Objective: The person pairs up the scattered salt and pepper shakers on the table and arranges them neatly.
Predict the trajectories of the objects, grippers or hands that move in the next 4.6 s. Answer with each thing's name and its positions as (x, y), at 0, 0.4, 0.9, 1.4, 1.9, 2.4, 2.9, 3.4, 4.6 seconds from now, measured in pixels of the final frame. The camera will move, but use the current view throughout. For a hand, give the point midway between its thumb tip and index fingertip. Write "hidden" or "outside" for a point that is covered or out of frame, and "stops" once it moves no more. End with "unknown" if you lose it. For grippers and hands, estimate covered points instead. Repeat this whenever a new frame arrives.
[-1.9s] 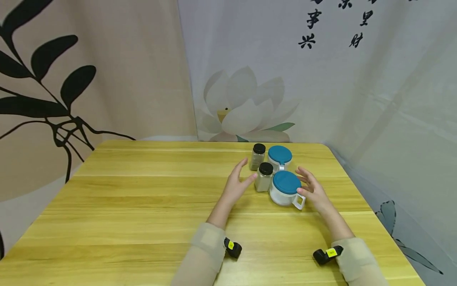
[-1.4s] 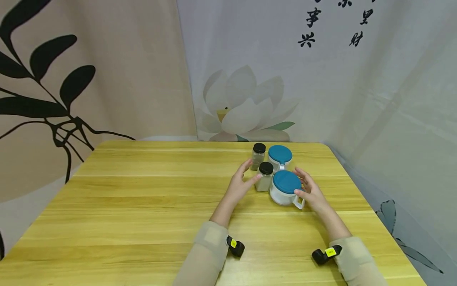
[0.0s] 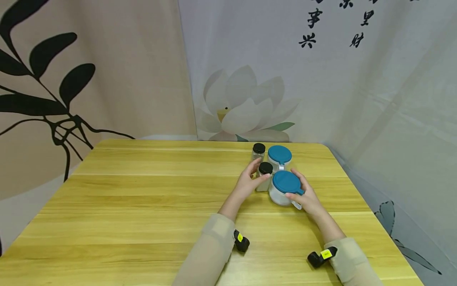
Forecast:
glass shaker with black cap: (264, 177) (264, 177) (264, 177) (264, 177) (263, 178) (262, 178) (260, 179) (257, 179) (247, 180)
left hand: (261, 165) (262, 165) (263, 165) (263, 165) (263, 166) (262, 167) (259, 167) (255, 167) (246, 168)

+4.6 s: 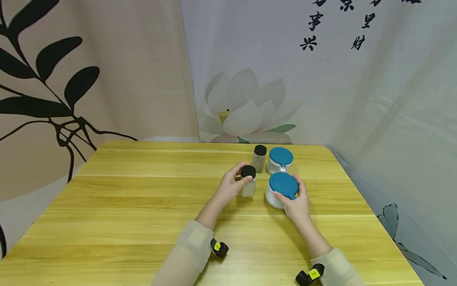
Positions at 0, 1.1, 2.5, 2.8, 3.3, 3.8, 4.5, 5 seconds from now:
glass shaker with black cap: (248, 181) (236, 183) (219, 187) (214, 189) (207, 190) (199, 190) (193, 189) (190, 191)
white seasoning jar with blue lid: (282, 190) (272, 190) (255, 191) (252, 192) (246, 192) (238, 193) (231, 194) (225, 193)
left hand: (247, 170) (235, 172) (216, 178) (212, 179) (204, 179) (195, 180) (189, 179) (187, 180)
right hand: (280, 183) (270, 183) (252, 185) (249, 185) (242, 185) (235, 186) (226, 187) (221, 186)

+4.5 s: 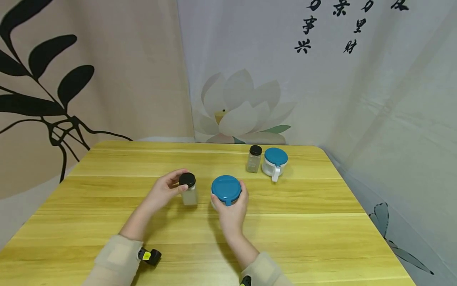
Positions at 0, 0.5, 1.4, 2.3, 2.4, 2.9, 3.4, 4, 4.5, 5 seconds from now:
glass shaker with black cap: (189, 189) (186, 191) (180, 190) (177, 191) stops
white seasoning jar with blue lid: (226, 193) (221, 192) (211, 192) (209, 193) (208, 193) (206, 194) stops
left hand: (185, 178) (183, 180) (177, 180) stops
right hand: (222, 186) (217, 186) (207, 185) (205, 185) (204, 186) stops

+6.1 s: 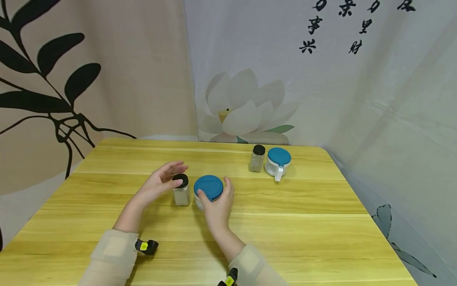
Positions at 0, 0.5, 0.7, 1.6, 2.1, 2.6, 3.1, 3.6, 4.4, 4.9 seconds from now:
left hand: (179, 171) (180, 168) (181, 167) (193, 167) unknown
right hand: (208, 181) (213, 179) (215, 178) (226, 177) (233, 176) (243, 175) (252, 173) (261, 169) unknown

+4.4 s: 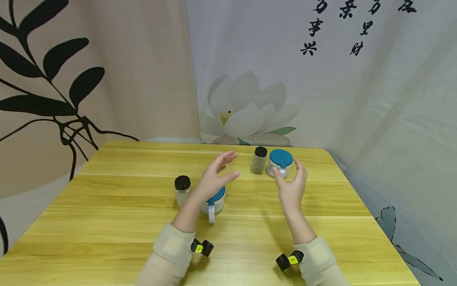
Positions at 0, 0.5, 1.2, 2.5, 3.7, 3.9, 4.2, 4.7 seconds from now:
left hand: (232, 161) (238, 159) (246, 157) (252, 156) (253, 154) stops

